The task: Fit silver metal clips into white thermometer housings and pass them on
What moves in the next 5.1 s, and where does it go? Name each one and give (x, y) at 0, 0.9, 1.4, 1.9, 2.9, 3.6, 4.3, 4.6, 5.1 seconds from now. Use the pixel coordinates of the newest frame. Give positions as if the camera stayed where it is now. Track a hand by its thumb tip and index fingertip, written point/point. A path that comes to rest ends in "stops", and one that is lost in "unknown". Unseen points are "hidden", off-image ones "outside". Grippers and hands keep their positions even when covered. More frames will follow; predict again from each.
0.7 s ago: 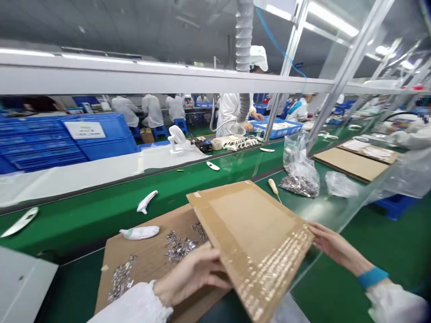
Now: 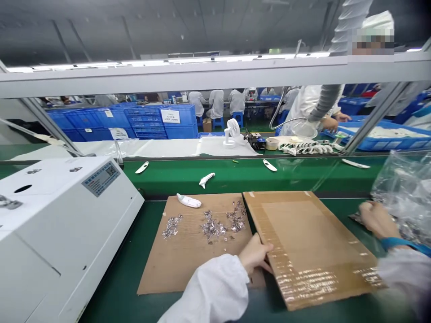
white thermometer housing: (206, 179) (206, 179) (206, 179) (204, 172) (179, 220) (160, 222) (154, 227) (151, 228) (150, 238)
small silver metal clip: hidden hidden hidden hidden hidden (189, 221) (178, 232) (179, 235) hidden
left hand: (275, 247)/(272, 238) outside unknown

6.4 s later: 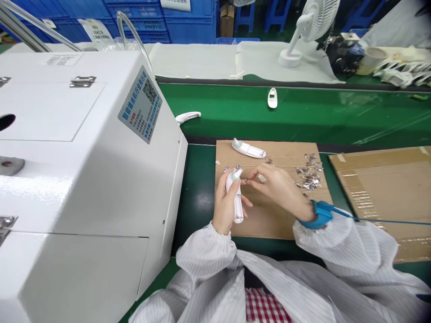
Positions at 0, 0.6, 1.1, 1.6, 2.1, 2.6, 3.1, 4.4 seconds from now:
wooden-handled screwdriver: (263, 179) (264, 183) (266, 184) (265, 187) (265, 188) (275, 186) (268, 189) (270, 181)
white thermometer housing: (236, 196) (244, 192) (246, 191) (247, 191) (249, 193) (251, 197) (253, 198) (248, 202)
small silver metal clip: (244, 181) (242, 187) (243, 188) (244, 190) (245, 192) hidden hidden hidden
left hand: (241, 178)/(237, 170) (236, 172)/(241, 164) (238, 174)/(242, 164) (238, 172)/(242, 165) (243, 175)/(247, 169) (246, 183)/(246, 183) stops
right hand: (251, 179)/(249, 179) (242, 187)/(245, 188) (243, 189)/(245, 190) (245, 191)/(246, 192) (248, 192)/(247, 194) (329, 130)/(312, 169) (300, 154)/(281, 178) (300, 142)/(290, 161)

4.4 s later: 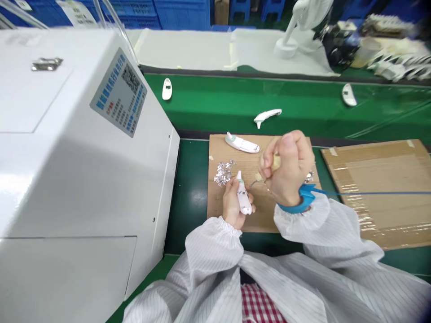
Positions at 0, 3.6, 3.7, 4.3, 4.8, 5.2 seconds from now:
wooden-handled screwdriver: (263, 173) hidden hidden hidden (314, 158) (297, 184)
white thermometer housing: (243, 195) (430, 175) stops
white thermometer housing: hidden hidden (180, 96) (205, 148) (248, 181) (258, 182)
small silver metal clip: hidden hidden hidden hidden (285, 155) (267, 174)
left hand: (239, 177)/(240, 176) (193, 94)/(184, 94) (190, 91)/(185, 92) (205, 133)/(215, 130) (252, 167)/(250, 164) (257, 162)/(253, 156)
right hand: (294, 131)/(284, 152) (386, 186)/(395, 193) (382, 185)/(390, 191) (301, 151)/(300, 153) (287, 155)/(284, 155) (274, 178)/(270, 180)

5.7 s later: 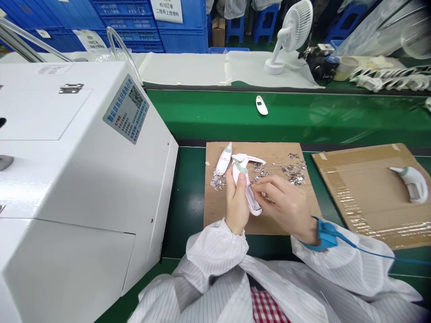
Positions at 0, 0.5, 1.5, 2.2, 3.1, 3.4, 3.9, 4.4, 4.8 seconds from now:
wooden-handled screwdriver: (278, 190) (276, 193) hidden hidden (249, 193) (252, 194) (256, 192) (262, 189) (252, 189)
white thermometer housing: (246, 188) (246, 191) (247, 193) (202, 205) (213, 204) (228, 201) (235, 201) (244, 203) (245, 202)
small silver metal clip: hidden hidden hidden hidden (241, 196) (232, 196) (230, 197) hidden hidden
left hand: (243, 171)/(239, 163) (244, 172)/(242, 166) (243, 175)/(244, 173) (197, 191)/(202, 193) (211, 188)/(214, 194) (224, 185)/(228, 190) (228, 184)/(231, 178) (240, 188)/(241, 187) (241, 187)/(241, 187)
right hand: (256, 189)/(254, 193) (253, 192)/(251, 189) (255, 196)/(249, 192) (230, 185)/(230, 186) (245, 195)/(244, 196) (238, 194)/(236, 197) (234, 197)/(231, 201) (318, 147)/(309, 185) (284, 155)/(280, 189)

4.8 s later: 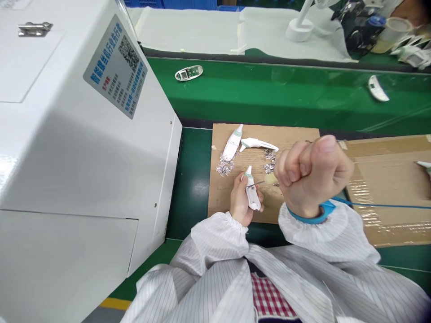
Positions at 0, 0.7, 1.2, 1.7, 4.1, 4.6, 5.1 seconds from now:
white thermometer housing: (232, 143) (232, 143) (232, 143) (232, 143) (230, 184) (206, 150) (211, 134)
white thermometer housing: (252, 189) (249, 188) (247, 189) (246, 188) outside stops
white thermometer housing: (189, 73) (189, 73) (189, 73) (189, 73) (189, 73) (189, 73) (329, 18)
left hand: (248, 174)/(248, 174) (248, 175)/(248, 175) (248, 174)/(248, 175) (247, 175)/(248, 176) (240, 171)/(237, 168) (213, 140)/(207, 134) (224, 140)/(222, 120)
right hand: (325, 138)/(306, 180) (323, 147)/(313, 187) (310, 152)/(304, 189) (314, 147)/(305, 184) unknown

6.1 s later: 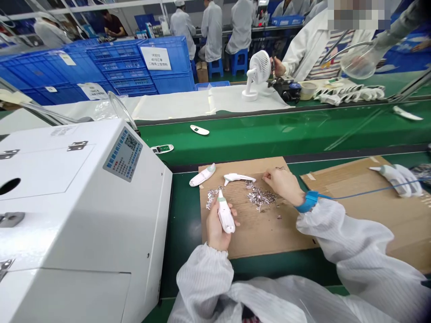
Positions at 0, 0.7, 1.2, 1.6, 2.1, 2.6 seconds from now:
white thermometer housing: (226, 214) (217, 222) (214, 223) (211, 224) (205, 236) (204, 234)
small silver metal clip: hidden (237, 209) (237, 212) (230, 216) hidden hidden
left hand: (219, 201)/(222, 193) (228, 198)/(227, 189) (227, 198)/(226, 190) (223, 202)/(225, 193) (215, 216)/(217, 207) (216, 213)/(218, 205)
right hand: (267, 177)/(266, 180) (245, 215)/(243, 217) (246, 217)/(240, 220) (241, 220)/(230, 218) (226, 189)/(227, 191) (227, 198)/(224, 195)

